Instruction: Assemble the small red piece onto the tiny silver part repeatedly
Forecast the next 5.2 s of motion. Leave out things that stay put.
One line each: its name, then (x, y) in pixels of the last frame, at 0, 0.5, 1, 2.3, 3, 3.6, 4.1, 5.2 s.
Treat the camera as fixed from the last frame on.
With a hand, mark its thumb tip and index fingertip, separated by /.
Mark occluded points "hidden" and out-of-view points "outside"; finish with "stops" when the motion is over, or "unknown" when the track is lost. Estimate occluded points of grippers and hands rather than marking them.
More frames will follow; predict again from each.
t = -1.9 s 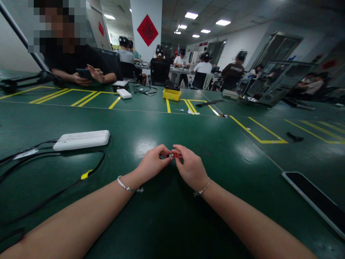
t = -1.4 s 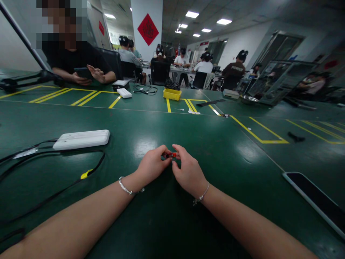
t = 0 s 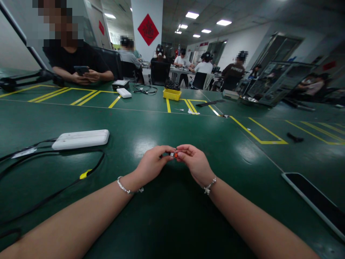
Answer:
small red piece: (176, 155) (175, 158) (176, 157) hidden (234, 155) hidden hidden hidden
tiny silver and black part: (171, 155) (171, 156) (171, 156) hidden (238, 156) hidden hidden (170, 154)
left hand: (172, 157)/(176, 152) (170, 158)/(174, 156) (171, 158)/(174, 156) (169, 163)/(171, 158) (167, 161)/(171, 148) (168, 162)/(173, 156) stops
right hand: (178, 154)/(178, 149) (176, 155)/(173, 159) (176, 156)/(174, 158) (231, 146)/(228, 147) (169, 171)/(164, 157) (237, 152)/(234, 152) (223, 146)/(219, 142) (230, 148)/(231, 144)

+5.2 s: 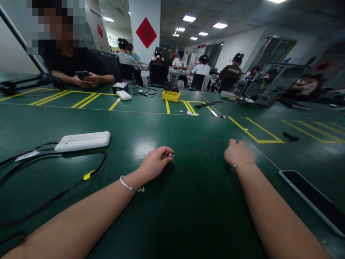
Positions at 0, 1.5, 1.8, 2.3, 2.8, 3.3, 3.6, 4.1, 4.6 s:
small red piece: hidden (178, 158) (178, 157) (178, 159) (178, 161) (177, 162) (177, 161) (176, 157) (224, 141)
tiny silver and black part: (170, 155) (173, 159) (173, 159) (175, 160) (174, 162) (174, 162) (174, 161) (173, 157) (201, 156)
left hand: (171, 158)/(173, 154) (172, 163)/(176, 159) (172, 163)/(177, 159) (173, 164)/(177, 160) (173, 166)/(178, 163) (173, 165)/(178, 163) (173, 164)/(178, 161) (172, 160)/(176, 156) (172, 164)/(174, 158)
right hand: (228, 147)/(229, 144) (180, 162)/(181, 153) (180, 161)/(183, 154) (180, 162)/(178, 155) (179, 163)/(176, 159) (180, 161)/(176, 159) (179, 161)/(176, 157) (176, 156)/(172, 156) (225, 143)/(223, 142)

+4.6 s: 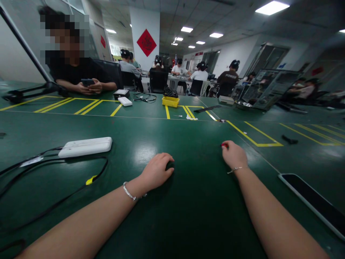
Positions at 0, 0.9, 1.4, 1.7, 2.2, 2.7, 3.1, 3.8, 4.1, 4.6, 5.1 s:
small red piece: (223, 145) (242, 157) (242, 157) (242, 156) (241, 154) (238, 152) (240, 154) (243, 158) (245, 161) (245, 161) (212, 161)
tiny silver and black part: (201, 160) (246, 159) (246, 159) hidden hidden hidden hidden hidden hidden (174, 166) (172, 164)
right hand: (223, 147)/(222, 146) (218, 148)/(215, 142) (190, 159)/(187, 151) (243, 157)/(244, 155) (242, 158)/(244, 158) (240, 155)/(237, 153) (241, 153)/(240, 153) (243, 154)/(241, 152) (194, 153)/(192, 148) (174, 161)/(174, 160) (243, 159)/(241, 160)

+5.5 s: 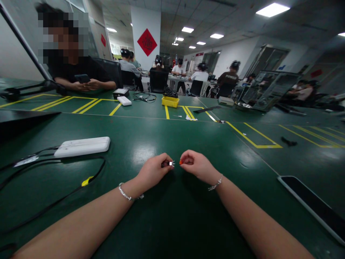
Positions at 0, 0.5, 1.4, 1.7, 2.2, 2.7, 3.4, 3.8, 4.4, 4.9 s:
small red piece: (181, 163) (177, 162) (173, 162) (172, 161) (176, 165) (176, 165) hidden hidden (255, 172) (255, 172)
tiny silver and black part: (171, 163) (171, 163) (169, 162) (169, 161) (172, 164) (173, 164) hidden hidden (252, 166) (214, 167)
right hand: (182, 166)/(181, 161) (179, 165)/(176, 162) (178, 166)/(172, 153) (177, 165)/(174, 152) (177, 166)/(170, 161) (177, 165)/(171, 160) (244, 161)/(243, 159) (243, 158)/(250, 156) (190, 160)/(189, 154) (243, 157)/(242, 158)

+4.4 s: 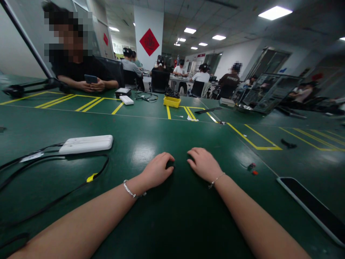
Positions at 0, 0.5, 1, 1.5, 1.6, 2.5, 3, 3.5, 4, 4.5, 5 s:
small red piece: (255, 173) (255, 173) (255, 173) (235, 170) (230, 169) (179, 162) (178, 162) (179, 164) (181, 164) (215, 165) (239, 167)
tiny silver and black part: (252, 166) (215, 166) (172, 166) (173, 162) (173, 162) (174, 161) (174, 161) (175, 162) (177, 162) (211, 166) (238, 168)
left hand: (171, 167)/(175, 162) (172, 168)/(175, 162) (176, 171)/(178, 167) (173, 165)/(174, 162) (172, 165)/(173, 162) (174, 165)/(174, 161) (174, 166)/(175, 162) (175, 167)/(177, 164) (174, 166)/(178, 162) (171, 163)/(173, 154) (171, 167)/(174, 161)
right hand: (192, 160)/(190, 154) (243, 158)/(242, 158) (175, 167)/(176, 164) (245, 162)/(244, 165) (240, 163)/(239, 167) (179, 164)/(180, 160) (178, 163)/(179, 161) (178, 165)/(179, 160) (181, 165)/(176, 159) (213, 153)/(213, 155) (246, 160)/(252, 161)

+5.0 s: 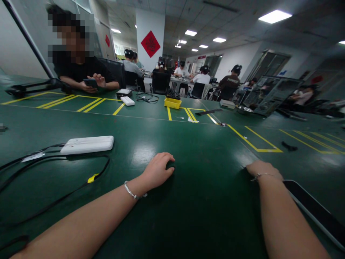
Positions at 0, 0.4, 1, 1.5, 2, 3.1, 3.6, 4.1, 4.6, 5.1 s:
small red piece: (240, 169) (254, 170) hidden hidden hidden hidden (183, 162) (183, 159) (179, 160) (178, 159)
tiny silver and black part: (240, 171) (257, 173) hidden hidden hidden (174, 163) (175, 162) (177, 163) (175, 162) (175, 162)
right hand: (247, 162)/(253, 163) (183, 169)/(179, 161) (246, 165)/(245, 165) (247, 170)/(249, 172) unknown

